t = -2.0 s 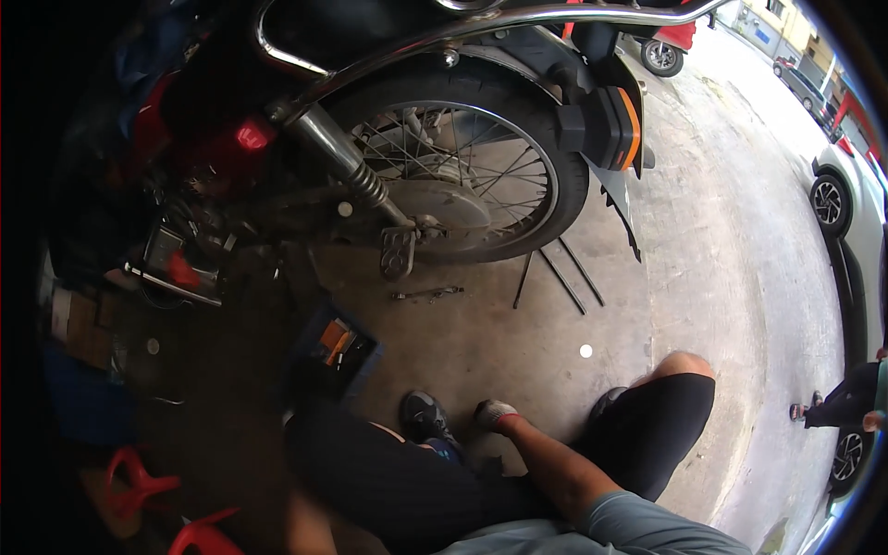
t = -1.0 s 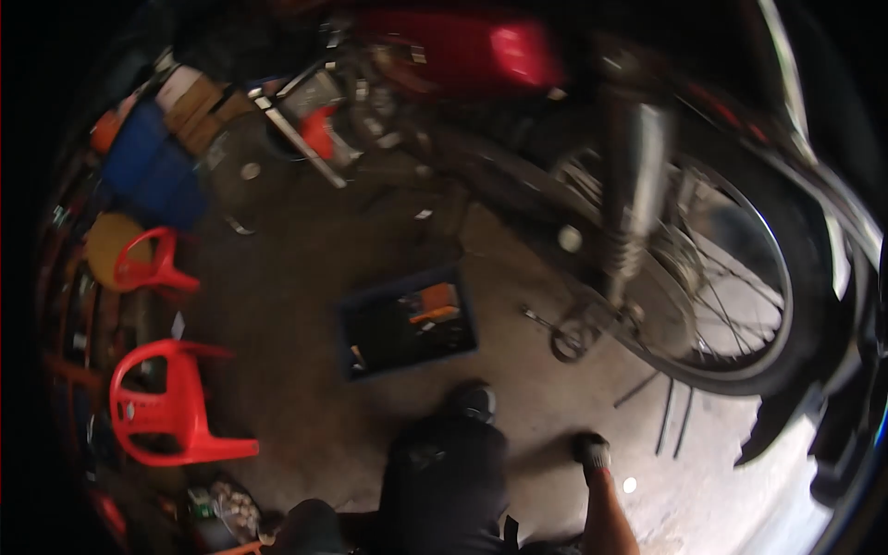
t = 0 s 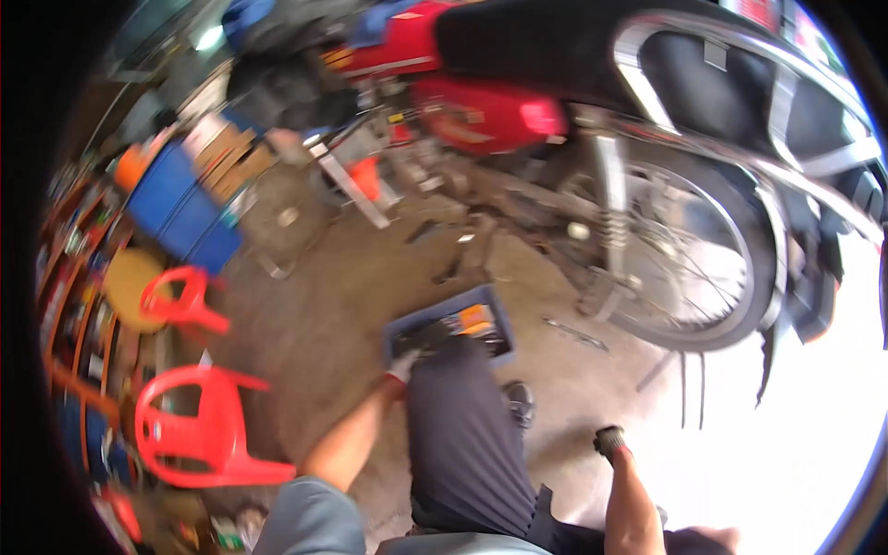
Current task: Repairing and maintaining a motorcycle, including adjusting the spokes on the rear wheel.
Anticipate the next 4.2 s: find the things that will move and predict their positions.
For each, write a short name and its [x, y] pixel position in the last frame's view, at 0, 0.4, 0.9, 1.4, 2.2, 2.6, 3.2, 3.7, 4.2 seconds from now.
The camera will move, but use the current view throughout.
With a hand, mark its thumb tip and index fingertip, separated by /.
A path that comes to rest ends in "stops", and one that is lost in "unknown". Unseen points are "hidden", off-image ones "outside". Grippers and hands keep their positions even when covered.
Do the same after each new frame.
spoked motorcycle rear wheel: [655, 243] [655, 243] [655, 243] [656, 248] [635, 236] [653, 243] [643, 236] [635, 241] [635, 240]
left hand: [424, 351]/[432, 349] [565, 226]/[572, 217] [655, 227]/[653, 211] [663, 235]/[653, 200] [689, 236]/[683, 218] [695, 223]/[711, 222] [709, 264]/[712, 251] [698, 263]/[697, 248] [698, 258]/[697, 243]
right hand: [592, 437]/[592, 441] [604, 423]/[601, 428] [730, 344]/[744, 346] [736, 295]/[740, 286] [725, 312]/[735, 305] [737, 301]/[745, 293] [730, 306]/[736, 300] [709, 341]/[721, 337] [702, 347]/[708, 343]

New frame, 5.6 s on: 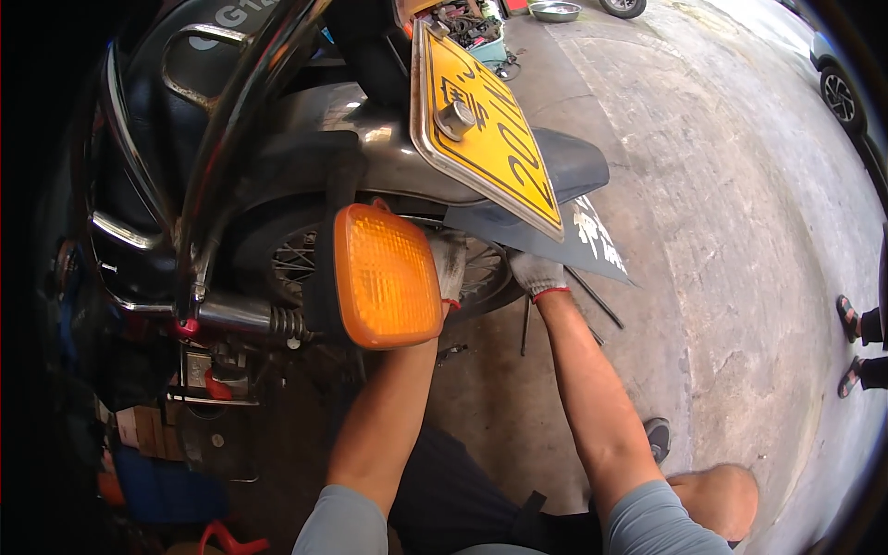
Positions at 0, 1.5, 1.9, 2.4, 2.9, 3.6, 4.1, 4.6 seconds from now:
left hand: [394, 233]/[409, 215] [365, 224]/[369, 210] [392, 266]/[382, 246] [364, 239]/[360, 217] [376, 221]/[382, 208] [348, 257]/[365, 238] [342, 231]/[351, 202] [397, 231]/[381, 202]
right hand: [512, 236]/[512, 221] [501, 232]/[504, 219] [516, 263]/[543, 240] [497, 239]/[505, 216] [513, 236]/[515, 225] [500, 248]/[516, 230] [511, 229]/[512, 223] [509, 241]/[512, 228]

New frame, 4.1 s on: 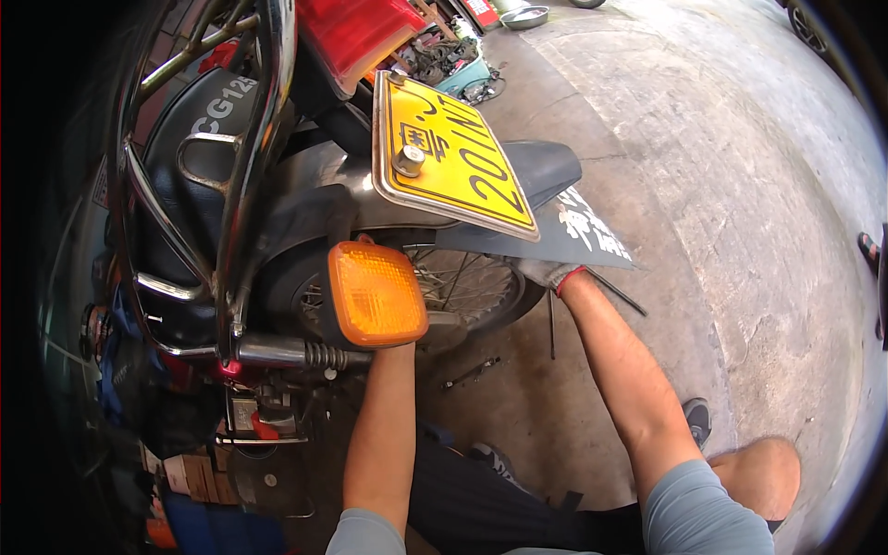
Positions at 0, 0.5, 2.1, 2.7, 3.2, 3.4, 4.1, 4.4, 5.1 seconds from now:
left hand: [357, 267]/[360, 240] [405, 259]/[387, 236] [382, 258]/[378, 238] [351, 296]/[360, 272] [366, 262]/[361, 238] [372, 263]/[374, 249] [353, 285]/[361, 265] [375, 258]/[379, 231] [427, 248]/[418, 244]
right hand: [511, 239]/[512, 233] [514, 251]/[515, 237] [511, 246]/[508, 238] [506, 257]/[523, 232] [513, 246]/[510, 236] [512, 248]/[512, 233] [492, 256]/[504, 232] [505, 245]/[508, 228] [513, 253]/[517, 234]

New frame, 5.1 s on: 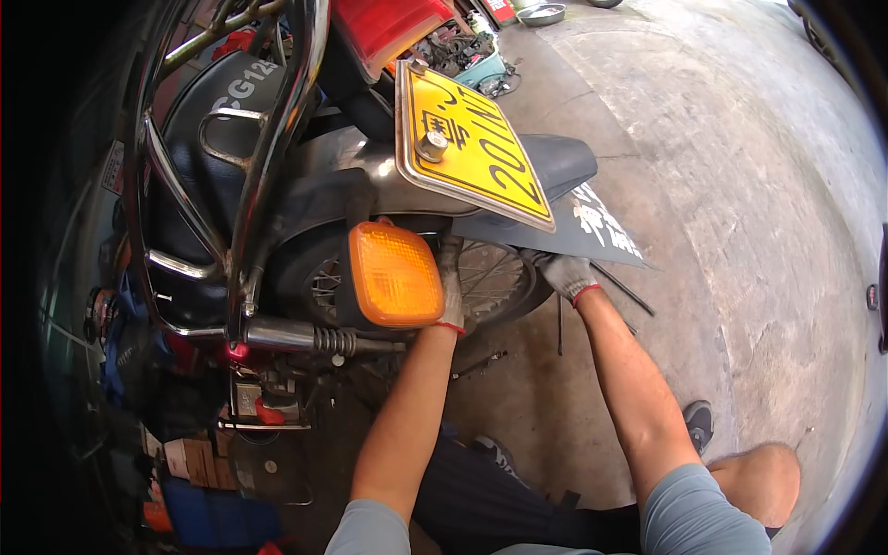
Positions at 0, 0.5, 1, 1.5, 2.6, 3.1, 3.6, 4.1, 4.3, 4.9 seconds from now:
spoked motorcycle rear wheel: [413, 286] [414, 287] [411, 291] [388, 288] [416, 284] [412, 285] [411, 280] [414, 290] [417, 289] [424, 283]
left hand: [439, 238]/[429, 235] [446, 236]/[449, 233] [443, 235]/[447, 233] [374, 285]/[380, 270] [443, 250]/[448, 233] [377, 287]/[384, 267] [458, 282]/[436, 259] [473, 269]/[442, 255] [469, 269]/[447, 258] [423, 267]/[437, 253]
right hand: [523, 248]/[528, 228] [533, 259]/[544, 241] [518, 241]/[521, 232] [497, 255]/[512, 237] [529, 242]/[527, 230] [553, 253]/[553, 243] unknown

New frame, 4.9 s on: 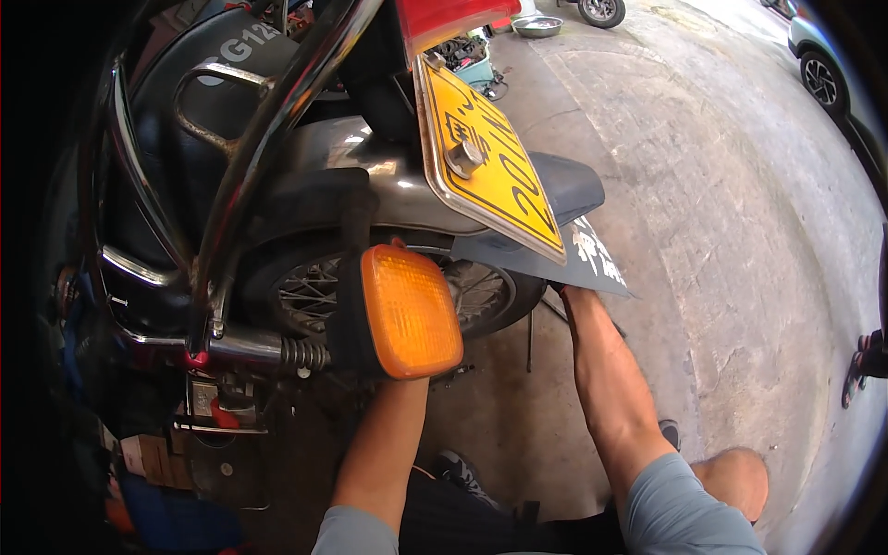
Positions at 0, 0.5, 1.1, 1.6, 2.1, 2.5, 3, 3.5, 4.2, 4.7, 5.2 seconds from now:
spoked motorcycle rear wheel: [393, 291] [379, 298] [383, 300] [394, 295] [363, 308] [386, 297] [387, 301] [388, 297] [379, 302] [395, 298] [396, 299]
left hand: [394, 274]/[410, 260] [386, 272]/[390, 262] [424, 294]/[391, 282] [446, 277]/[442, 266] [412, 283]/[412, 267] [409, 273]/[412, 253] [361, 282]/[355, 269] [363, 266]/[341, 251] [343, 298]/[335, 274] [393, 271]/[374, 247] [390, 274]/[378, 261]
right hand: [574, 235]/[554, 225] [543, 260]/[541, 247] [501, 272]/[502, 250] [501, 261]/[506, 239] [474, 268]/[475, 244] [490, 268]/[487, 249] [506, 263]/[512, 245] [499, 258]/[500, 239] [497, 268]/[501, 250] [543, 257]/[540, 241] [526, 245]/[518, 231]

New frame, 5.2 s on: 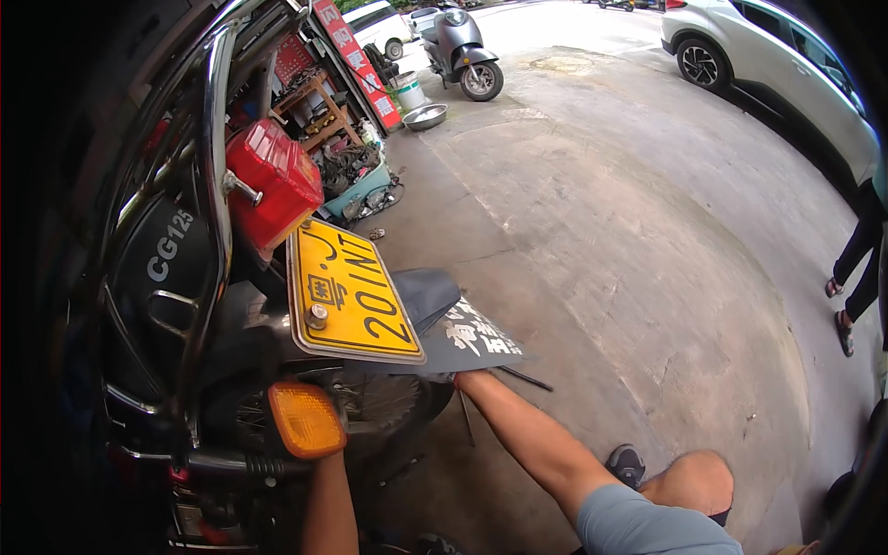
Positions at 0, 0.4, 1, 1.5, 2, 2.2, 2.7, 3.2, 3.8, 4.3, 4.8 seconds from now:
spoked motorcycle rear wheel: [336, 409] [333, 410] [326, 412] [327, 409] [328, 405] [328, 405] [320, 406] [317, 412] [320, 408] stops
left hand: [326, 389]/[315, 380] [308, 400]/[297, 387] [317, 409]/[301, 392] [355, 396]/[315, 382] [342, 399]/[315, 382] [336, 404]/[300, 384] unknown
right hand: [429, 340]/[423, 330] [425, 360]/[419, 351] [406, 359]/[403, 343] [407, 350]/[398, 336] [408, 359]/[403, 346] [382, 358]/[377, 337] [413, 360]/[406, 345] [402, 363]/[390, 345] [400, 363]/[399, 344] [418, 364]/[423, 348] [395, 364]/[395, 341]

